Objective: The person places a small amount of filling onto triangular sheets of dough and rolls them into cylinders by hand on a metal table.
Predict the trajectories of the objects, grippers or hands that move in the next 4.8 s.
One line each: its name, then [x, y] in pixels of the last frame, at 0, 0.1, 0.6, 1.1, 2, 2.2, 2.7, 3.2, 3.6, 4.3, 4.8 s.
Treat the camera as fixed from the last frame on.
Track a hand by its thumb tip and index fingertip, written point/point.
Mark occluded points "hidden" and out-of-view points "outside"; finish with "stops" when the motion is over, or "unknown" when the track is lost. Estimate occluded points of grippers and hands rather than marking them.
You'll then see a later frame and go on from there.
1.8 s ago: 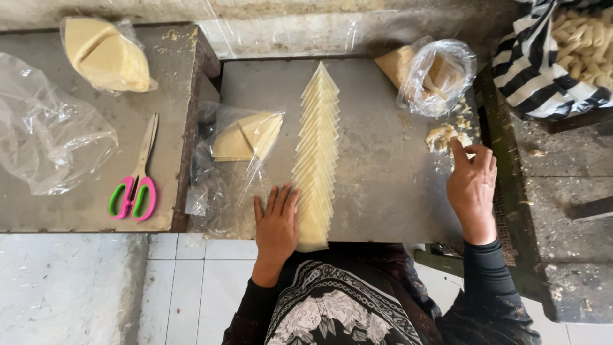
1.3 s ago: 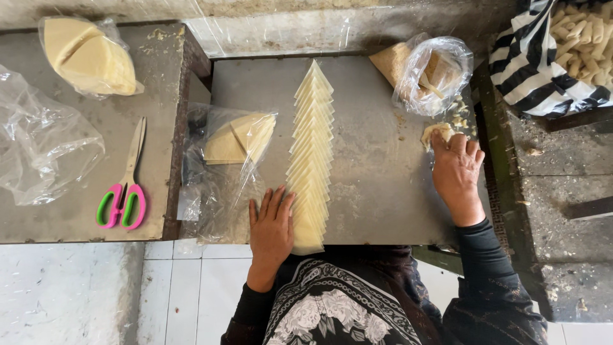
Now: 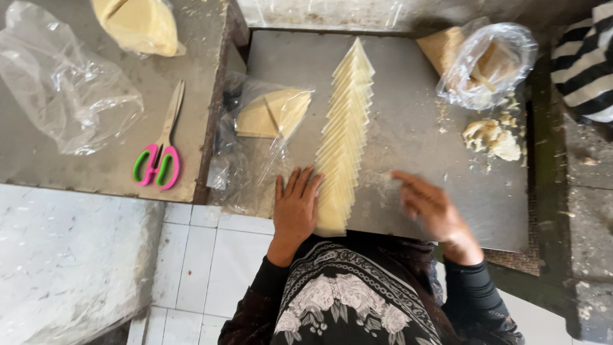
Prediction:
left hand: [315, 193]/[318, 175] [316, 193]/[319, 175] [317, 191]/[320, 173] [325, 179]/[329, 159] [326, 189]/[328, 158] [326, 187]/[327, 159] [321, 179]/[328, 159] [327, 171]/[330, 162] [328, 168]/[328, 164] [328, 150]/[329, 128] [330, 150]/[333, 125]
right hand: [408, 194]/[394, 177] [378, 208]/[360, 190] [346, 214]/[331, 191] [358, 221]/[336, 188] [352, 212]/[329, 195] [353, 209]/[330, 189] [358, 185]/[335, 164] [362, 170]/[340, 148] [376, 154]/[355, 130] [342, 171]/[343, 135] [348, 170]/[354, 129]

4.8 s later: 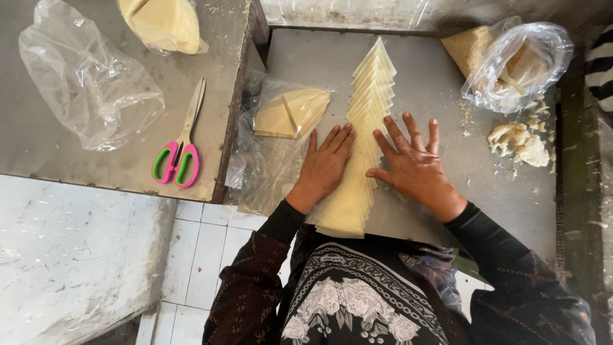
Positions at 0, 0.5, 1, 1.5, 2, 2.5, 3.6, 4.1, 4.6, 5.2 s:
left hand: [348, 154]/[352, 130] [348, 155]/[352, 131] [347, 155]/[351, 131] [347, 157]/[350, 134] [347, 157]/[350, 133] [346, 157]/[350, 133] [347, 132]/[353, 109] [350, 132]/[355, 111] [348, 131]/[356, 109] [357, 103]/[357, 85]
right hand: [366, 175]/[374, 134] [365, 174]/[359, 142] [372, 144]/[379, 109] [525, 166]/[516, 144] [519, 158]/[513, 142] [530, 167]/[507, 162] [386, 146]/[369, 126] [388, 146]/[361, 137] [392, 120]/[366, 106] [391, 113]/[369, 97]

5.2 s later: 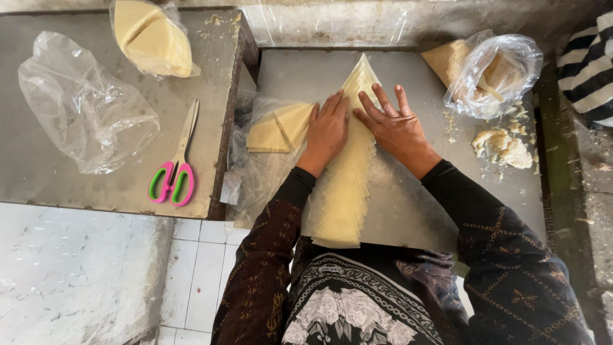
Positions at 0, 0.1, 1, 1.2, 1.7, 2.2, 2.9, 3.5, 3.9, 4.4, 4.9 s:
right hand: [378, 124]/[357, 110] [378, 125]/[356, 111] [357, 116]/[355, 98] [359, 115]/[360, 92] [363, 123]/[354, 104] [363, 93]/[357, 79] [359, 78]/[359, 61] [363, 65]/[354, 72] [366, 74]/[363, 61] [361, 94]/[362, 66] [357, 92]/[355, 73]

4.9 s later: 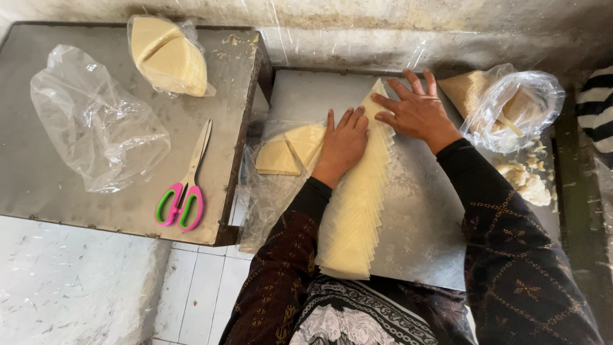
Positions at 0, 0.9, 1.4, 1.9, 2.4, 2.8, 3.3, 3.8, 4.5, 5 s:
bunch of overlapping triangular dough sheets: [350, 236] [350, 236] [350, 236] [350, 236] [350, 236] [350, 236] [350, 236] [350, 236] [359, 232] [363, 227]
left hand: [365, 132]/[363, 124] [365, 132]/[361, 125] [365, 131]/[362, 125] [365, 131]/[361, 124] [362, 132]/[361, 116] [367, 122]/[367, 115] [340, 228]/[335, 216] [344, 226]/[339, 221] [350, 222]/[343, 217] [355, 221]/[351, 220]
right hand: [376, 117]/[374, 97] [380, 102]/[385, 77] [376, 98]/[374, 83] [394, 91]/[393, 91] [400, 196]/[400, 167] [403, 253]/[405, 229] [411, 256]/[414, 233] stops

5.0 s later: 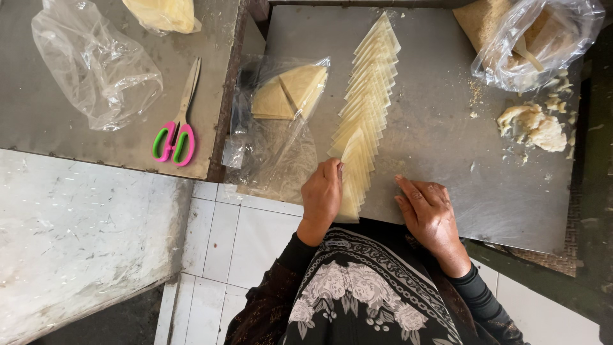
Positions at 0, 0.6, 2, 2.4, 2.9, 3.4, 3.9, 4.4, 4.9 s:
bunch of overlapping triangular dough sheets: [353, 174] [346, 177] [405, 66] stops
thin triangular dough sheet: hidden hidden hidden hidden hidden [402, 81] [405, 79] [406, 78] [430, 77]
left hand: [341, 166]/[337, 165] [347, 152]/[343, 153] [380, 36]/[375, 38] [337, 118]/[339, 109] [371, 203]/[366, 189] [374, 197]/[367, 185] [370, 197]/[364, 187] [370, 198]/[363, 188] [364, 193]/[363, 187]
right hand: [397, 197]/[400, 176] [397, 198]/[400, 177] [414, 176]/[414, 154] [395, 111]/[387, 93] [396, 102]/[391, 90] [416, 88]/[406, 69] [422, 84]/[413, 70] [410, 90]/[409, 67] [443, 78]/[462, 55]

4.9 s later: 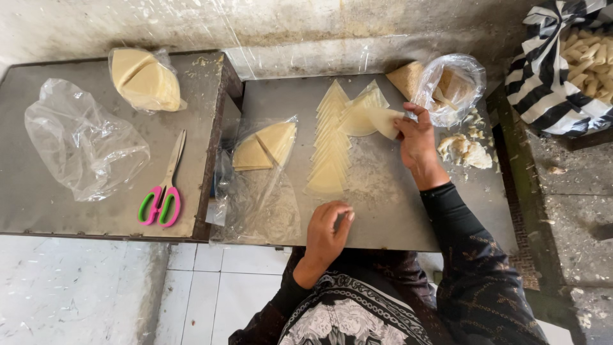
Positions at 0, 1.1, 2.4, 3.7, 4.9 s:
thin triangular dough sheet: [386, 122] [401, 151] [382, 162] [385, 167] [385, 167]
thin triangular dough sheet: hidden [368, 129] [366, 106] stops
small pale filling spoon: [444, 100] [444, 100] [444, 100] hidden [456, 92]
left hand: [352, 214]/[350, 209] [363, 129]/[358, 117] [370, 172]/[364, 167] stops
right hand: [395, 121]/[406, 105] [415, 152]/[420, 135] [389, 183]/[378, 168] [455, 81]/[448, 74] [485, 97]/[475, 93]

